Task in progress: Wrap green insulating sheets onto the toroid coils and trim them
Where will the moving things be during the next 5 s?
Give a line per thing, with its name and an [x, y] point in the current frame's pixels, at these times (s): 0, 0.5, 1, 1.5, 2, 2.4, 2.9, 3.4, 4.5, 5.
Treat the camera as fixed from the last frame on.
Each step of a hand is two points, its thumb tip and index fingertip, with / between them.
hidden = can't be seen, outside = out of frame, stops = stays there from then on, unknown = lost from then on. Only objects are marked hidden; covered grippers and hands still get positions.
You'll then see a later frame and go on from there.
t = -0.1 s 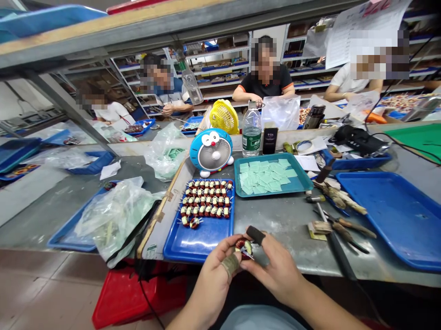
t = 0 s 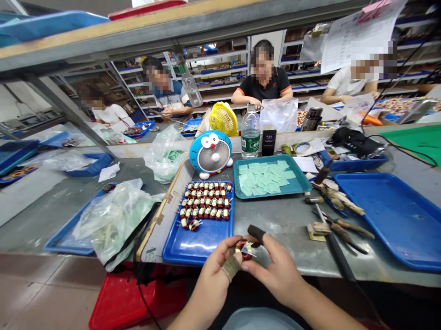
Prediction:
copper-wound toroid coil: [246, 250] [238, 251] [237, 263] [231, 265] [233, 263] [236, 264] [243, 264] [248, 264] [246, 269] [245, 265]
left hand: [239, 254]/[242, 238] [240, 256]/[241, 245] [247, 279]/[238, 247] [240, 279]/[232, 250] [243, 277]/[234, 247] [245, 280]/[237, 246] [253, 281]/[244, 248] [258, 281]/[247, 248] [261, 290]/[248, 253] [257, 284]/[246, 249]
right hand: [245, 262]/[247, 234] [251, 262]/[248, 242] [250, 256]/[248, 262] [241, 254]/[238, 260] [242, 258]/[240, 263] [247, 261]/[247, 267] [257, 260]/[256, 268] [264, 258]/[260, 266] [256, 259]/[252, 266] [256, 255]/[252, 262]

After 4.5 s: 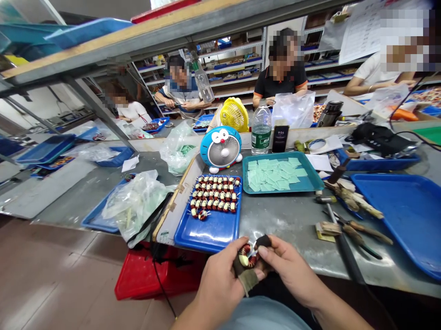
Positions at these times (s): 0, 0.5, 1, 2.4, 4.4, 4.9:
copper-wound toroid coil: [248, 257] [248, 253] [246, 256] [242, 266] hidden hidden
left hand: [261, 276]/[251, 242] [258, 270]/[249, 239] [255, 271]/[253, 244] [246, 271]/[246, 261] unknown
right hand: [258, 247]/[254, 254] [259, 244]/[254, 251] [258, 248]/[254, 249] [252, 261]/[256, 269] unknown

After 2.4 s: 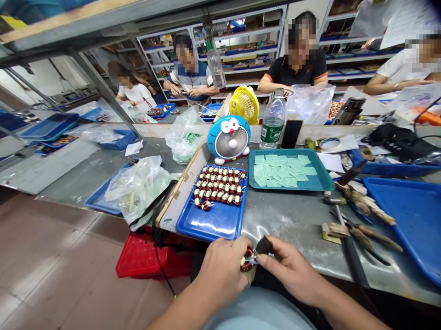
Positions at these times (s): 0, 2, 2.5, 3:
copper-wound toroid coil: [247, 259] hidden hidden [217, 232]

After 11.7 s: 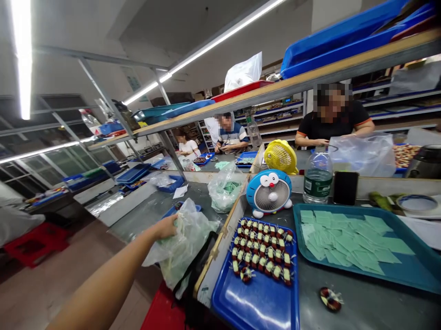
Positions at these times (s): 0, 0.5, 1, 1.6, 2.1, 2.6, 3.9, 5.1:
handful of green insulating sheets: hidden [165, 214] [239, 244] outside outside stops
small yellow block jig: hidden hidden outside outside outside outside outside [382, 314]
left hand: [182, 229]/[183, 222] [174, 212]/[170, 209] unknown

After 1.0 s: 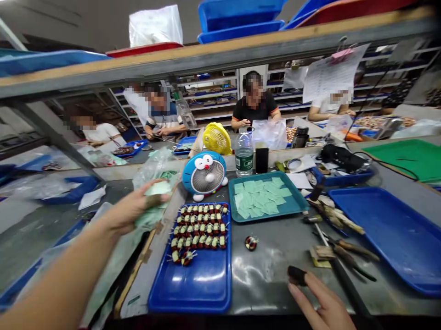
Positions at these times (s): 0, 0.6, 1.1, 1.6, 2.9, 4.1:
handful of green insulating sheets: [163, 243] [303, 237] [314, 248] stops
small yellow block jig: [322, 256] [322, 256] [307, 240] [314, 238] [313, 256] [274, 244]
strip of white tape: hidden hidden hidden hidden [309, 249] [286, 254]
right hand: [291, 290]/[287, 276] [323, 274]/[318, 262] [312, 242]/[304, 234] [320, 239]/[318, 235] [319, 258]/[315, 248] [302, 271]/[296, 272]

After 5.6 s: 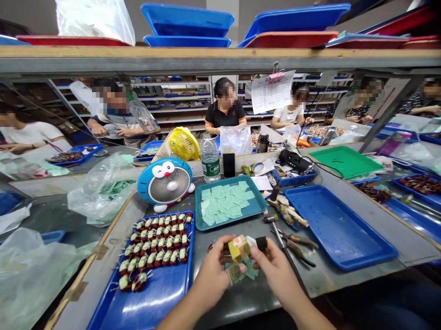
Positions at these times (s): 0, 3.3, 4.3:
small yellow block jig: [238, 248] [226, 250] [260, 227]
left hand: [247, 268]/[237, 240] [221, 257]/[222, 241] [263, 268]/[253, 240]
right hand: [252, 248]/[251, 250] [289, 164]/[291, 167] [262, 228]/[266, 229]

